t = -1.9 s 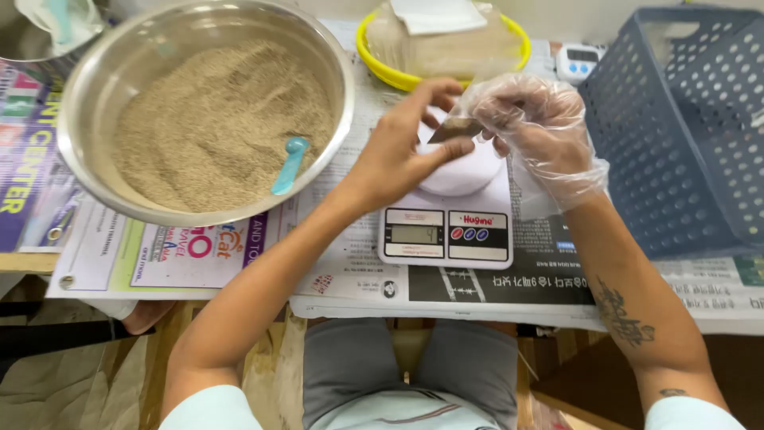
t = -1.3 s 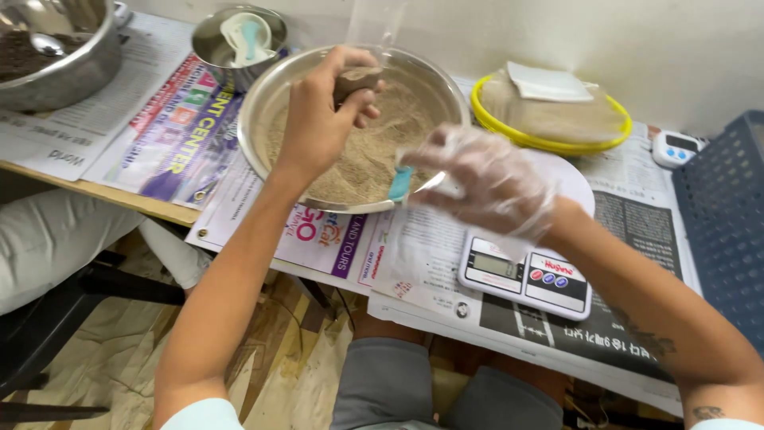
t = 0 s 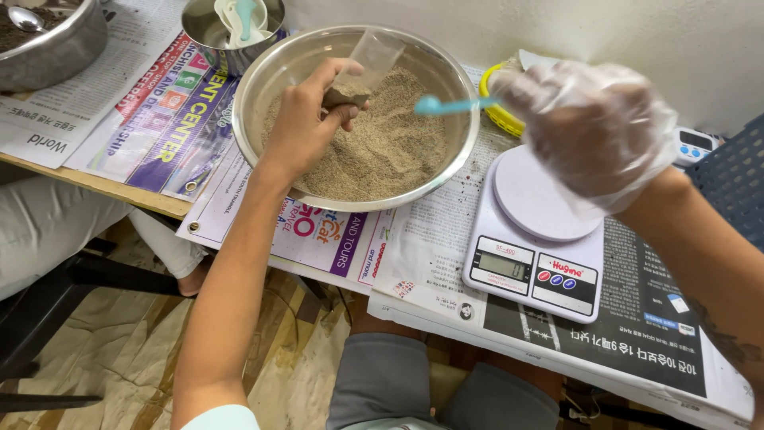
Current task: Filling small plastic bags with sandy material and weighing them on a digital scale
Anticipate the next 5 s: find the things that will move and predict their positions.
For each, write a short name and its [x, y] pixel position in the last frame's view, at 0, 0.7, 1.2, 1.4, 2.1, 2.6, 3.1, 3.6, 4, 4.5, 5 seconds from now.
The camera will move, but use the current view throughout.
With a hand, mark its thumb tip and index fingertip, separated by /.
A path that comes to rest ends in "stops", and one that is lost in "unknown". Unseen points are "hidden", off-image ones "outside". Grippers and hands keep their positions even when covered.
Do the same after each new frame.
small clear plastic bag of sandy powder: [362, 74] [371, 90] [371, 105] [372, 101] [373, 102] [376, 95] [371, 88] [366, 82] [351, 67] [331, 69] [335, 74]
light blue plastic measuring scoop: [457, 105] [389, 89] [389, 108] [391, 100] [391, 97] [401, 97] [430, 85] [455, 70] [457, 72] [419, 119] [416, 139]
left hand: [354, 110]/[361, 72] [362, 122]/[378, 98] [345, 118]/[377, 76] [340, 120]/[377, 70] [333, 119]/[376, 85] [369, 122]/[375, 94] [374, 111]/[365, 104] [367, 106]/[357, 95] [354, 99]/[352, 82] [347, 98]/[345, 75] [351, 106]/[350, 77]
right hand: [532, 79]/[513, 71] [433, 68]/[439, 68] [429, 109]/[426, 130] [425, 83]/[416, 88] [436, 88]/[432, 91] [443, 85]/[445, 96] [471, 81]/[480, 89] [504, 71]/[507, 81] [502, 69]/[501, 77] [460, 102]/[450, 108] [464, 135]/[428, 121]

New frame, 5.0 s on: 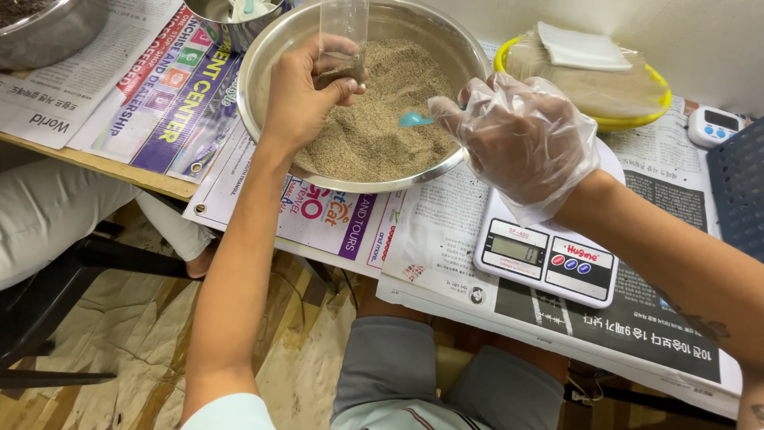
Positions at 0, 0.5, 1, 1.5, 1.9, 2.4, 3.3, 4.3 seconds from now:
small clear plastic bag of sandy powder: [341, 50] [322, 47] [358, 54] [460, 62] [677, 92] [624, 134] [604, 148] [580, 171]
light blue plastic measuring scoop: [426, 119] [432, 122] [424, 141] [425, 156] stops
left hand: [358, 84]/[357, 52] [356, 79]/[348, 50] [375, 83]/[384, 73] [456, 51]/[491, 55] [684, 85]/[713, 68] [617, 139]/[613, 132] [594, 148]/[594, 146] [574, 152]/[589, 116]
right hand: [477, 115]/[439, 100] [485, 112]/[457, 97] [448, 143]/[445, 130] [517, 112]/[521, 120] [646, 122]/[640, 106] [620, 144]/[641, 125] [608, 153]/[609, 150] [595, 163]/[622, 139]

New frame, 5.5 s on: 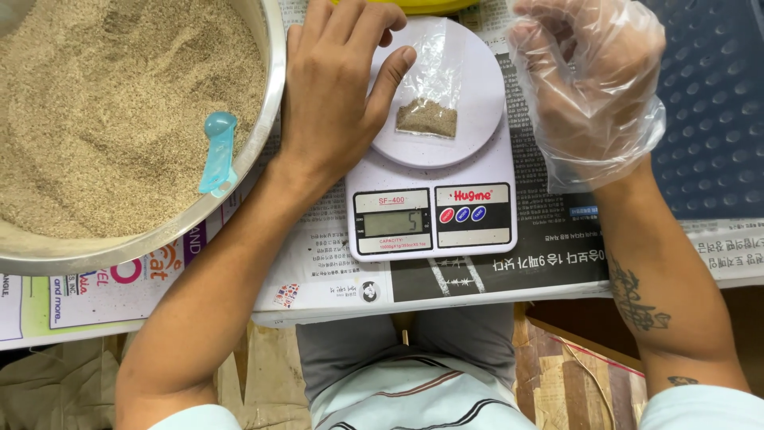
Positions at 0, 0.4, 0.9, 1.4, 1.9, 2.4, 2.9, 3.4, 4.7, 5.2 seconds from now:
small clear plastic bag of sandy powder: [429, 96] [429, 96] [429, 96] [429, 96] [429, 96] [429, 96] [429, 96] [429, 96] [440, 74] [69, 140]
left hand: [412, 52]/[400, 34] [413, 51]/[400, 33] [415, 61]/[402, 34] [410, 70]/[390, 55] [417, 74]/[392, 61] [416, 61]/[394, 41] [416, 60]/[394, 59] [411, 64]/[392, 62] [432, 68]/[425, 48] [179, 184]/[144, 101]
right hand: [517, 15]/[519, 19] [507, 20]/[502, 28] [483, 40]/[485, 41] [480, 57]/[477, 47] [473, 62]/[469, 55] [488, 48]/[484, 43] [490, 51]/[485, 48] [486, 53]/[482, 49] [462, 58]/[470, 62] [149, 152]/[165, 128]

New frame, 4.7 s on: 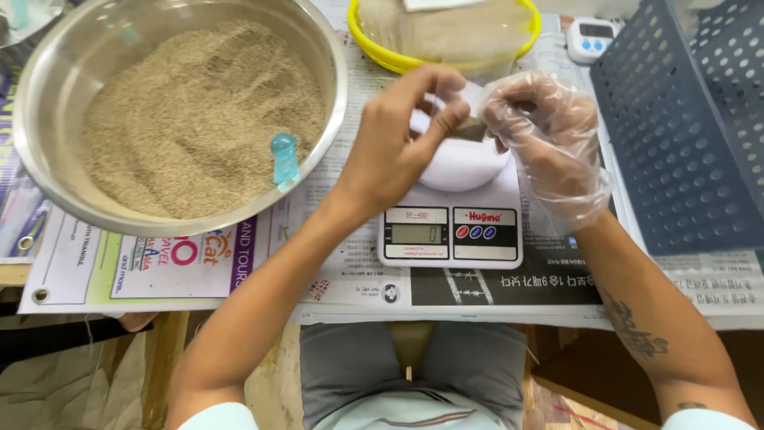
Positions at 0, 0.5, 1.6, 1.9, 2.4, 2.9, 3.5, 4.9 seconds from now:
small clear plastic bag of sandy powder: [470, 112] [252, 119] [139, 56] [167, 62] [186, 87] [185, 98] [196, 70] [177, 14]
light blue plastic measuring scoop: [285, 161] hidden [258, 39] [163, 28] [187, 95] [190, 88] [233, 55] [263, 174]
left hand: [466, 106]/[460, 94] [295, 161]/[285, 105] [145, 109]/[138, 45] [164, 112]/[174, 62] [158, 122]/[176, 54] [167, 118]/[168, 67] [210, 122]/[199, 82] [170, 43]/[193, 15]
right hand: [486, 104]/[491, 107] [294, 132]/[302, 120] [340, 10]/[295, 7] outside [283, 100]/[198, 90] [198, 44]/[177, 61] [253, 12]/[246, 17] [268, 79]/[267, 74]

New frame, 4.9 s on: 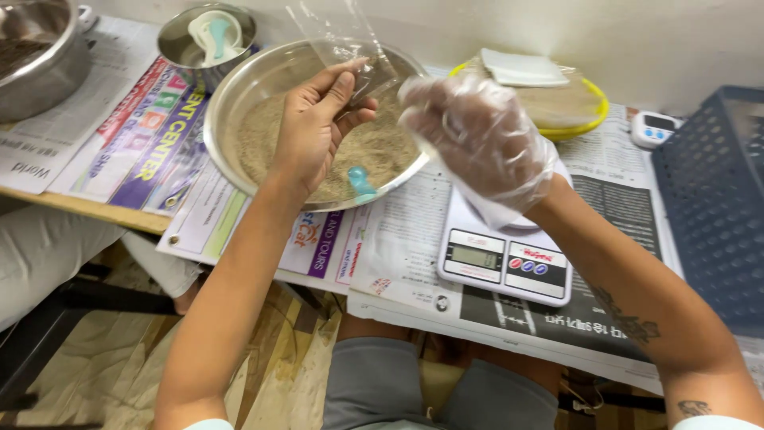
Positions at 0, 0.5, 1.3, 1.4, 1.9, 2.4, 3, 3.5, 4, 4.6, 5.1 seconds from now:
small clear plastic bag of sandy powder: [358, 62] [551, 104] [550, 146] [548, 144] [551, 142] [552, 145] [561, 137] [543, 150] [540, 159] [530, 173] [523, 172]
left hand: [350, 78]/[365, 64] [533, 130]/[538, 108] [528, 154]/[527, 155] [530, 154]/[526, 155] [535, 157]/[535, 143] [535, 159]/[540, 133] [538, 151]/[543, 144] [533, 151]/[536, 149] [533, 157]/[535, 149] [515, 171]/[522, 135] [515, 156]/[509, 125]
right hand: [413, 107]/[409, 105] [562, 107]/[566, 101] [544, 164]/[545, 153] [541, 163]/[542, 155] [540, 166]/[547, 154] [544, 168]/[545, 159] [548, 162]/[554, 149] [549, 153]/[551, 151] [546, 165]/[544, 151] [535, 173]/[552, 146] [568, 137]/[583, 131]

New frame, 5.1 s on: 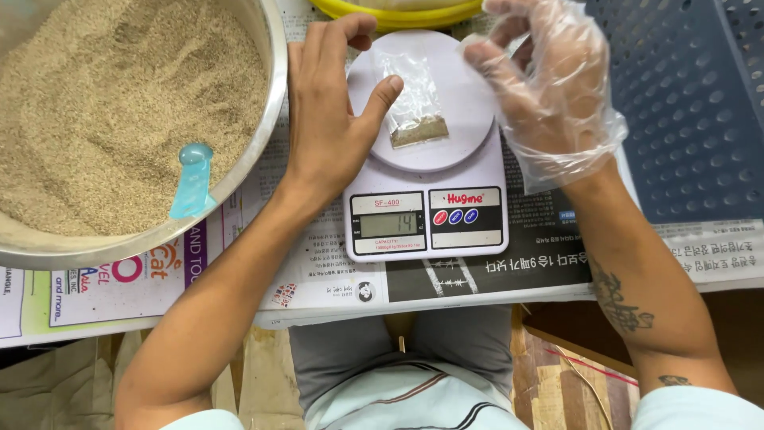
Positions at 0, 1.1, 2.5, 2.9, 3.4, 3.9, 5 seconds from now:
small clear plastic bag of sandy powder: [413, 107] [413, 107] [394, 102] [387, 85] [574, 35] outside [671, 15]
left hand: [398, 79]/[375, 30] [394, 57]/[373, 39] [368, 76]/[357, 26] [359, 55]/[356, 51] outside outside outside
right hand: [466, 33]/[489, 13] [484, 37]/[475, 44] [478, 76]/[479, 46] [565, 145]/[565, 116] outside outside [647, 83]/[655, 43]

